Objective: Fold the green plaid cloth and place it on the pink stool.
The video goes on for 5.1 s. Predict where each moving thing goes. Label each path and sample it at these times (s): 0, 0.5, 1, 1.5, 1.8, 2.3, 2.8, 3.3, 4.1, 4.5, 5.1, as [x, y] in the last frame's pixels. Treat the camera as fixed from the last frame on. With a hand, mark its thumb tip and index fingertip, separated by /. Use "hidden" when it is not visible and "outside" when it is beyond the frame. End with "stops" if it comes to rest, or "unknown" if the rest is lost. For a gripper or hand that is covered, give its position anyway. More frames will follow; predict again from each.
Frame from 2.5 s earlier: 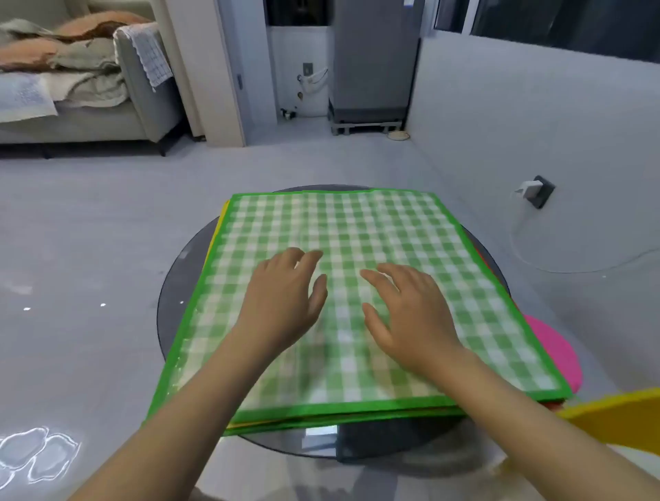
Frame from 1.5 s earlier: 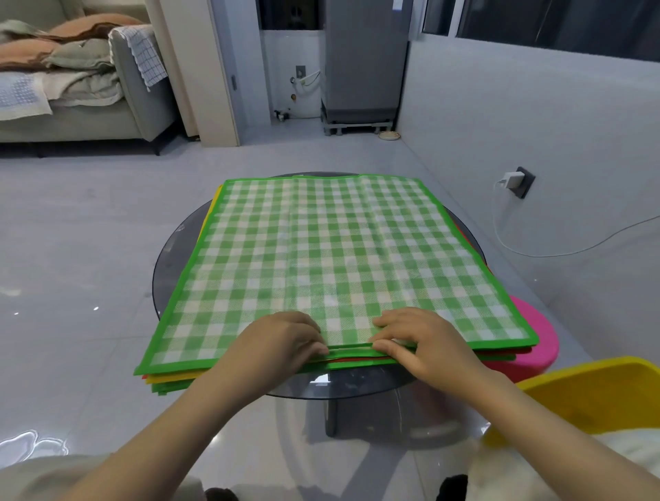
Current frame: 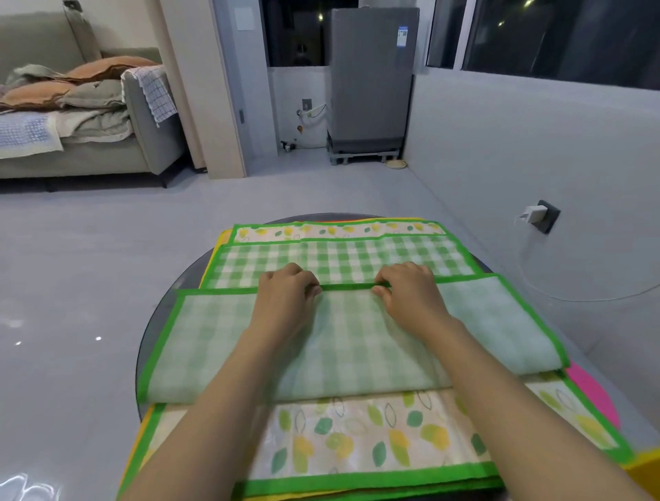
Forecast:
green plaid cloth: [349, 315] [348, 316] [354, 315] [357, 314] [350, 312] [338, 314] [342, 313] [341, 313] [343, 331] [359, 338] [360, 387]
left hand: [318, 281]/[317, 283] [332, 301]/[330, 298] [346, 343]/[335, 308] [347, 342]/[335, 307] [346, 341]/[334, 306] [277, 348]/[275, 311] [264, 336]/[258, 310] [306, 245]/[307, 241] [307, 240]/[305, 244] [304, 234]/[300, 237] [294, 447]/[293, 462]
right hand: [373, 281]/[376, 281] [364, 296]/[355, 281] [384, 337]/[380, 305] [457, 336]/[462, 305] [404, 327]/[402, 296] [374, 337]/[372, 304] [373, 329]/[371, 301] [367, 250]/[365, 237] [380, 236]/[379, 238] [413, 220]/[413, 221] [424, 422]/[426, 423]

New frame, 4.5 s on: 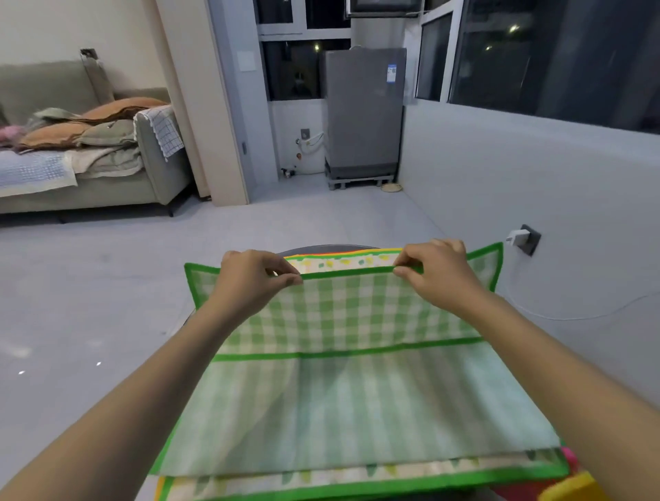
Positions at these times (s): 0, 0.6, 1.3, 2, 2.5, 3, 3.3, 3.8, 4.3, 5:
green plaid cloth: [351, 362] [353, 404] [355, 403] [358, 405] [356, 404] [334, 402] [337, 404] [375, 392] [369, 394] [379, 413]
left hand: [304, 277]/[301, 279] [299, 454]/[299, 465] [333, 366]/[335, 352] [349, 369]/[343, 338] [347, 369]/[343, 337] [295, 372]/[293, 340] [255, 372]/[250, 343] [254, 373]/[238, 346] [215, 357]/[202, 349] [310, 288]/[304, 297]
right hand: [393, 261]/[393, 262] [405, 431]/[407, 432] [369, 378]/[364, 359] [427, 354]/[431, 327] [431, 350]/[437, 322] [343, 373]/[343, 342] [342, 373]/[343, 342] [293, 402]/[297, 359] [289, 451]/[291, 364] [345, 392]/[348, 343]

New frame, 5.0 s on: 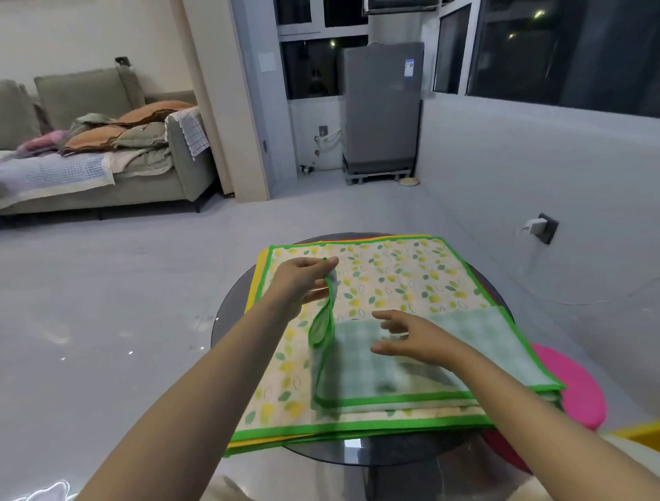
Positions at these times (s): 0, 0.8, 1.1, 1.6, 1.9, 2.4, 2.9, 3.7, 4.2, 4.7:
green plaid cloth: [397, 364] [427, 355] [427, 356] [427, 343] [434, 342] [434, 333] [433, 338] [433, 342] [431, 333] [436, 347]
left hand: [338, 261]/[333, 268] [403, 310]/[395, 310] [366, 327]/[373, 320] [384, 351]/[376, 342] [396, 354]/[386, 341] [413, 350]/[410, 320] [411, 351]/[407, 320] [399, 301]/[382, 300] [396, 294]/[393, 305] [377, 289]/[394, 315]
right hand: [368, 348]/[369, 311] [413, 366]/[418, 335] [419, 362]/[413, 324] [445, 327]/[421, 302] [442, 323]/[429, 314] [424, 346]/[429, 322] [453, 348]/[467, 324] [470, 318]/[479, 322] [474, 313]/[478, 315] [486, 316]/[473, 323]

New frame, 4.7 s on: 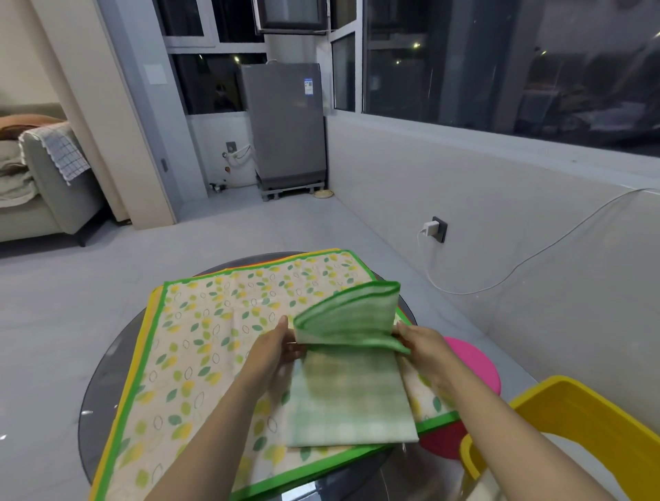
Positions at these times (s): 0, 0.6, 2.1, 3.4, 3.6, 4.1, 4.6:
green plaid cloth: [351, 367] [349, 392] [347, 392] [514, 296] [494, 305] [459, 358] [454, 364]
left hand: [285, 317]/[306, 341] [312, 346]/[313, 345] [308, 357]/[285, 345] [462, 276]/[467, 287] [455, 310]/[445, 299] [432, 372]/[422, 359] [429, 378]/[418, 368]
right hand: [393, 325]/[383, 334] [382, 352]/[375, 338] [376, 355]/[399, 333] [550, 287]/[547, 295] [529, 317]/[532, 311] [490, 378]/[490, 368] [484, 387]/[489, 376]

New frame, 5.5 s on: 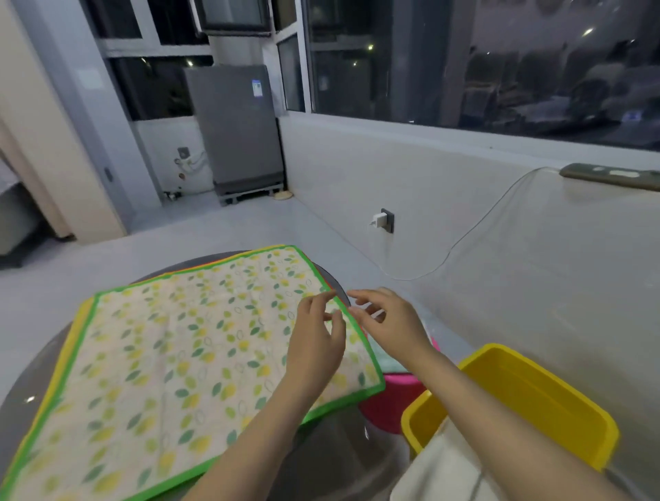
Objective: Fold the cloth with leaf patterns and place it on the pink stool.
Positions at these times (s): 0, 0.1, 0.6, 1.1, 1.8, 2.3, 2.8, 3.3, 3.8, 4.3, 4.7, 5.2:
leaf-patterned cloth: [201, 356] [201, 356] [194, 369] [191, 360] [203, 354] [213, 349] [207, 344] [207, 345] [208, 346] [206, 344] stops
left hand: [337, 307]/[338, 286] [311, 332]/[314, 315] [254, 449]/[256, 426] [200, 422]/[198, 433] [165, 336]/[160, 337] [183, 340]/[182, 341] [194, 354]/[198, 344] [211, 380]/[212, 346] [210, 381]/[213, 347] [213, 377]/[212, 346] [124, 400]/[125, 370] [141, 362]/[143, 348]
right hand: [349, 308]/[344, 293] [319, 340]/[312, 322] [276, 437]/[272, 419] [274, 388]/[273, 394] [242, 303]/[243, 307] [252, 313]/[255, 318] [221, 342]/[224, 330] [234, 367]/[232, 338] [300, 337]/[303, 313] [221, 361]/[216, 337] [221, 366]/[215, 341] [218, 343]/[214, 324]

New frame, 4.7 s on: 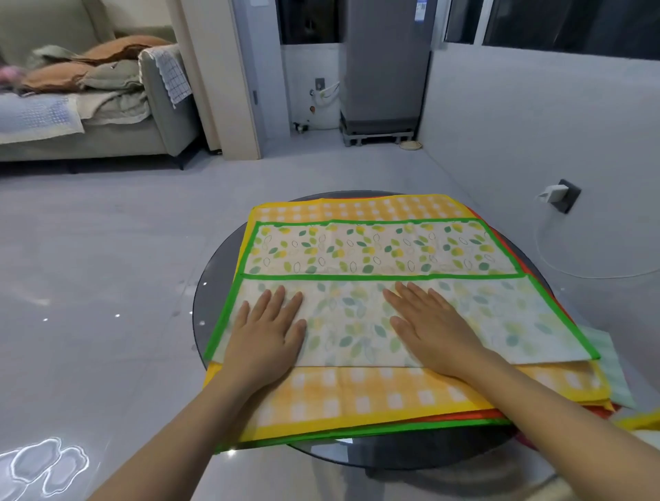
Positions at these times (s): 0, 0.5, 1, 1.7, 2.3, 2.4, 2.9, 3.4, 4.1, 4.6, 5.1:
leaf-patterned cloth: [376, 287] [374, 285] [373, 299] [379, 301] [398, 324] [400, 329] [394, 334] [396, 332] [390, 342] [401, 349] [387, 342]
left hand: [300, 315]/[298, 286] [318, 283]/[313, 268] [343, 218]/[342, 215] [348, 203]/[348, 207] [360, 299]/[360, 303] [361, 324]/[360, 328] [358, 370]/[355, 371] [378, 330]/[371, 332] [381, 307]/[379, 275] [386, 306]/[381, 275] [378, 304]/[376, 275]
right hand: [393, 314]/[385, 284] [393, 287]/[385, 266] [395, 221]/[391, 217] [409, 203]/[412, 200] [446, 295]/[451, 298] [446, 322]/[451, 324] [439, 374]/[445, 370] [420, 361]/[419, 348] [399, 304]/[396, 274] [481, 293]/[487, 266] [406, 295]/[402, 265]

